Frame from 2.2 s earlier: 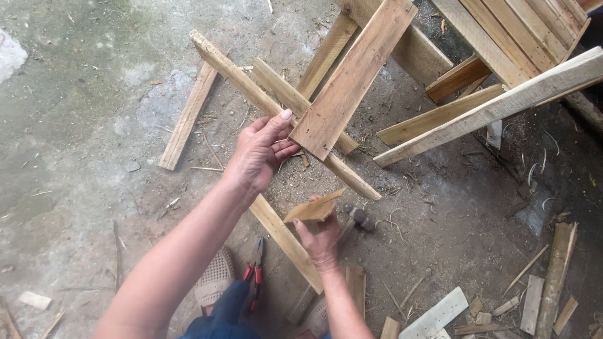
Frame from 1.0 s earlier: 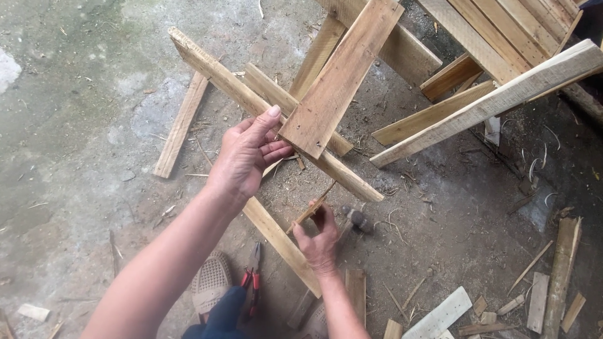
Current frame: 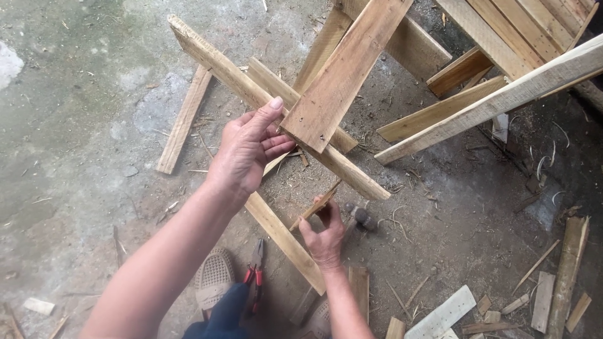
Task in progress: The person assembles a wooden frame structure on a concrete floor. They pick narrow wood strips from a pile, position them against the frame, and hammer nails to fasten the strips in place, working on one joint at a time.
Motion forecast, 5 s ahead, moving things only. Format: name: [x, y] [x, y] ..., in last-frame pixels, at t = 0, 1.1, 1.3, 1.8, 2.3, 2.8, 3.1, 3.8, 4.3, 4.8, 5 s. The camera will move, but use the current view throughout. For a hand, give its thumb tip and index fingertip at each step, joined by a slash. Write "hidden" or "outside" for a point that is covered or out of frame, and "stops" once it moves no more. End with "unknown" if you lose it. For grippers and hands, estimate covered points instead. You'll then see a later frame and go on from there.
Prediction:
wooden frame of nailed planks: [345, 73] [348, 73] [348, 71] [346, 70] [344, 76] [351, 80] [352, 82] [354, 80] [355, 80] [357, 82] [359, 83]
narrow tan wood strip: [185, 118] [185, 118] [185, 118] [185, 118] [185, 118] [190, 104] [184, 103] [192, 103] [181, 114] [177, 125] [184, 113]
left hand: [281, 99]/[279, 114] [285, 109]/[281, 120] [283, 110]/[275, 113] [261, 114]/[269, 116] [241, 192]/[232, 191] [193, 153]/[178, 145] [184, 152]/[180, 146] [195, 138]/[198, 100] [176, 146]/[189, 137] [176, 137]/[190, 125] [182, 121]/[196, 122]
right hand: [297, 221]/[317, 198] [320, 207]/[347, 193] [379, 211]/[406, 193] [343, 171]/[344, 163] [347, 176]/[348, 168] [360, 183]/[361, 174] [363, 182]/[362, 170] [366, 183]/[366, 172] [366, 183]/[365, 173] [368, 184]/[366, 174] [369, 188]/[367, 176]

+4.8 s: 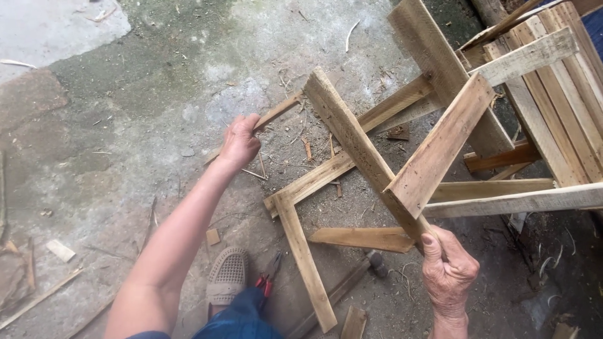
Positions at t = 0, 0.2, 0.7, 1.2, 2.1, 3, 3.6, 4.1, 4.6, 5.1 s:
narrow tan wood strip: [256, 126] [268, 119] [277, 120] [283, 123] [281, 125] [281, 125] [289, 116] [289, 116] [307, 126] [369, 111]
left hand: [248, 136]/[265, 130] [260, 124]/[273, 129] [275, 112]/[273, 110] [275, 138]/[296, 123] [274, 150]/[265, 106] [261, 189]/[237, 162] [291, 140]/[297, 92] [290, 130]/[296, 96] [313, 132]/[308, 79] [353, 77]/[343, 58]
right hand: [426, 235]/[424, 226] [425, 239]/[424, 228] [428, 239]/[427, 230] [428, 243]/[434, 233] [476, 308]/[480, 297] [301, 279]/[315, 261] [303, 280]/[319, 262] [340, 275]/[351, 257] [487, 173]/[474, 173] [457, 136]/[452, 140]

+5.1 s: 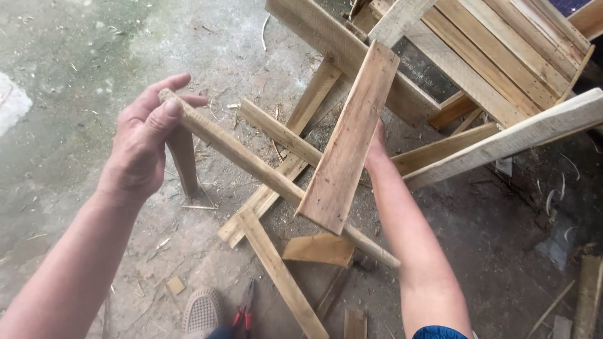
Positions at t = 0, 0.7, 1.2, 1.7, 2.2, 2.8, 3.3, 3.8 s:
wooden frame of nailed planks: [349, 137] [352, 140] [355, 140] [367, 150] [369, 152] [379, 160] [388, 162] [383, 160]
left hand: [179, 104]/[190, 78] [189, 106]/[201, 103] [190, 107]/[202, 99] [193, 110]/[203, 105] [197, 107]/[201, 108] [201, 100]/[207, 106] [219, 109]/[224, 105] [223, 112]/[227, 110]
right hand: [377, 112]/[382, 114] [339, 90]/[345, 110] [335, 98]/[347, 102] [389, 115]/[366, 92] [381, 101]/[367, 95] [347, 129]/[340, 125] [359, 110]/[351, 107] [384, 122]/[377, 119]

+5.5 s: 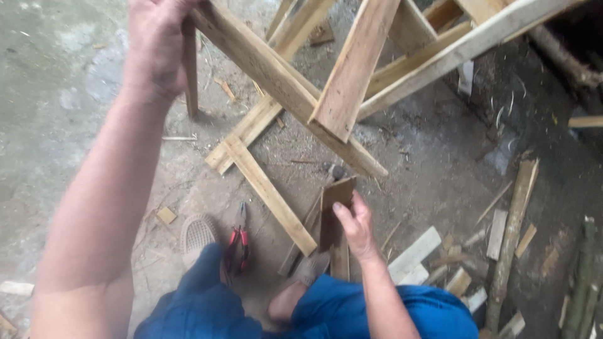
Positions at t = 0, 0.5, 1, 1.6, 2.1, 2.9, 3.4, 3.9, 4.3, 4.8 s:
wooden frame of nailed planks: hidden hidden [354, 62] [361, 44] [360, 47] [359, 44] [360, 39] [365, 44] [362, 45] [360, 41]
short orange-brown plank: [334, 211] [332, 203] [315, 173] [319, 175] [341, 199] [334, 199] [334, 193] [334, 182] stops
right hand: [337, 202]/[334, 188] [363, 208]/[376, 216] [307, 192]/[326, 166] [317, 196]/[332, 174] [326, 209]/[341, 189] [321, 216]/[330, 192] [321, 207]/[331, 183] [312, 193]/[327, 167] [310, 193]/[341, 161] [279, 227]/[292, 208]

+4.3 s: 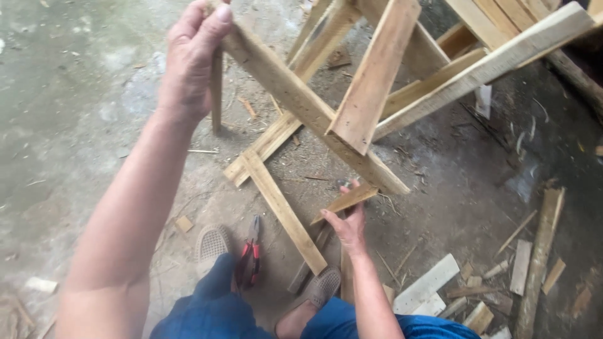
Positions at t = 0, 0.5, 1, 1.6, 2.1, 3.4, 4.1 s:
narrow tan wood strip: [217, 89] [217, 89] [217, 89] [218, 80] [219, 73] [224, 85] [224, 85]
pale yellow wood strip: [285, 212] [277, 205] [275, 206] [267, 198] stops
left hand: [229, 14]/[228, 21] [211, 22]/outside [220, 82]/[216, 35] [220, 89]/[229, 54] [223, 90]/[226, 47] [214, 155]/[204, 141] [216, 133]/[205, 116]
right hand: [322, 211]/[354, 181] [290, 245]/[304, 226] [291, 243]/[300, 224] [282, 232]/[290, 213] stops

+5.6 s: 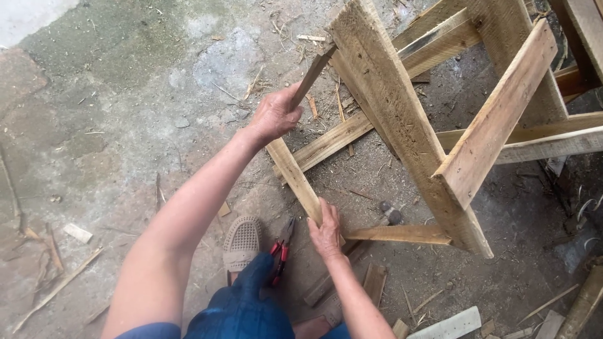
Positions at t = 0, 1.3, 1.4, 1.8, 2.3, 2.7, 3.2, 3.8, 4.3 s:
pale yellow wood strip: [300, 186] [295, 175] [297, 177] [293, 180] [290, 176] [290, 176] [295, 180] [287, 183] [287, 181]
left hand: [299, 115]/[309, 86] [265, 138]/[259, 141] [264, 139]/[261, 144] [275, 147]/[270, 146] [285, 156]/[280, 153] [287, 155]/[278, 150] [288, 154]/[279, 152] [273, 135]/[260, 130] [278, 133]/[268, 134]
right hand: [309, 223]/[319, 201] [304, 222]/[312, 200] [306, 223]/[313, 202] [307, 221]/[316, 198] [304, 221]/[314, 200] [303, 221]/[314, 199] [314, 237]/[330, 213] [315, 237]/[310, 223] [319, 232]/[309, 216]

